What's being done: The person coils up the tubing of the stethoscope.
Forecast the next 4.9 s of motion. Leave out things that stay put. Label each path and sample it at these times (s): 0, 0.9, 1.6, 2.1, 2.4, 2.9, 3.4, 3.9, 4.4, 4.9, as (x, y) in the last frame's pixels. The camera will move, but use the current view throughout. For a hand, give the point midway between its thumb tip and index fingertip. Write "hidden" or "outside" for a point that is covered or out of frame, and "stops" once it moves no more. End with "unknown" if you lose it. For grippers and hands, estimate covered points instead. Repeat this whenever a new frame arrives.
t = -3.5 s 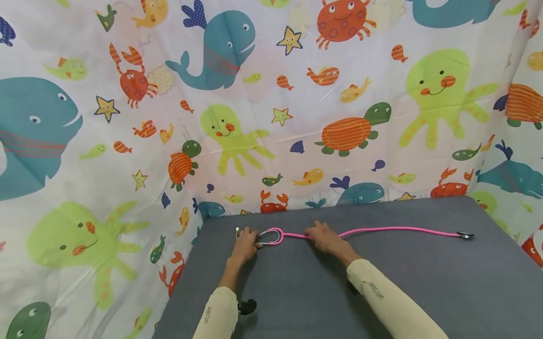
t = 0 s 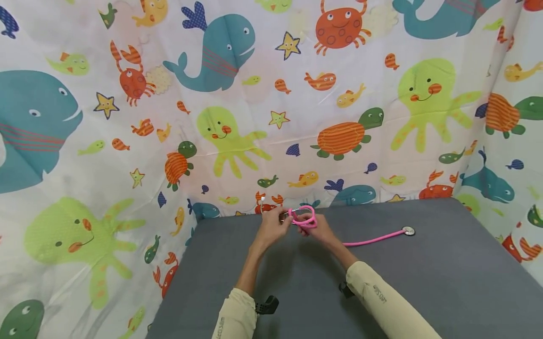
pink stethoscope: (305, 222) (292, 217) (297, 220) (297, 221) (298, 220) (299, 220) (300, 221) (298, 218) (301, 212) (297, 208)
left hand: (295, 214) (284, 211) (294, 220) (294, 221) (297, 221) (300, 224) (302, 222) (300, 219) (302, 212) (296, 204)
right hand: (298, 220) (290, 238) (301, 215) (303, 213) (303, 212) (303, 213) (306, 212) (307, 208) (308, 213) (301, 215)

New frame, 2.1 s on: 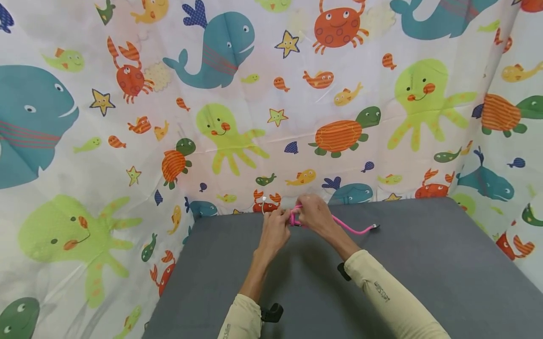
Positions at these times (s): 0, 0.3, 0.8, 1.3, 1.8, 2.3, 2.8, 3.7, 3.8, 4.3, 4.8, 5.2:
pink stethoscope: (294, 218) (295, 217) (296, 217) (297, 217) (295, 214) (298, 209) (294, 205) (285, 201) (284, 200) (294, 209) stops
left hand: (291, 218) (294, 218) (297, 221) (299, 218) (297, 216) (299, 209) (293, 201) (286, 201) (286, 202) (295, 210) (300, 214) (300, 216)
right hand: (300, 210) (300, 208) (300, 209) (303, 208) (303, 205) (304, 209) (298, 212) (293, 227) (293, 226) (303, 208) (305, 204) (305, 203)

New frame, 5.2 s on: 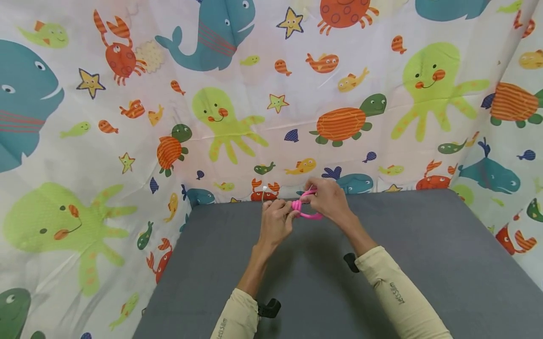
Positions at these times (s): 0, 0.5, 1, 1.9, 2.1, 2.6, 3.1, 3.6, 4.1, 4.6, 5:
pink stethoscope: (297, 204) (299, 205) (297, 196) (286, 190) (285, 189) (285, 188) (296, 193) (302, 202) (302, 204) (303, 202) (301, 196)
left hand: (299, 209) (301, 207) (298, 195) (285, 190) (286, 190) (286, 191) (295, 198) (305, 206) (304, 209) (305, 206) (304, 199)
right hand: (305, 196) (309, 194) (308, 196) (295, 207) (294, 206) (301, 220) (309, 199) (310, 197) (310, 195) (317, 196) (313, 203)

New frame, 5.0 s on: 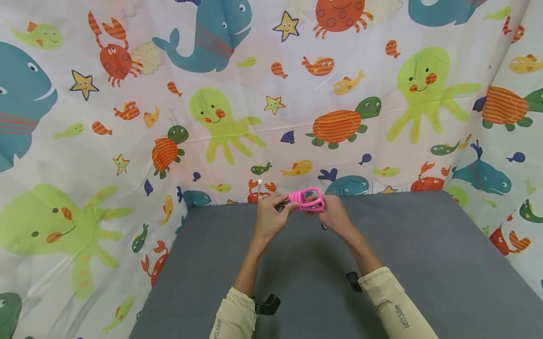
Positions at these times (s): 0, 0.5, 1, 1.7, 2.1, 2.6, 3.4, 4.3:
pink stethoscope: (297, 198) (293, 193) (286, 192) (286, 190) (290, 191) (290, 189) (288, 184) (287, 182)
left hand: (300, 200) (295, 194) (287, 193) (287, 198) (291, 198) (293, 196) (290, 190) (290, 186)
right hand: (309, 204) (302, 206) (296, 214) (301, 194) (304, 188) (303, 186) (302, 181) (302, 181)

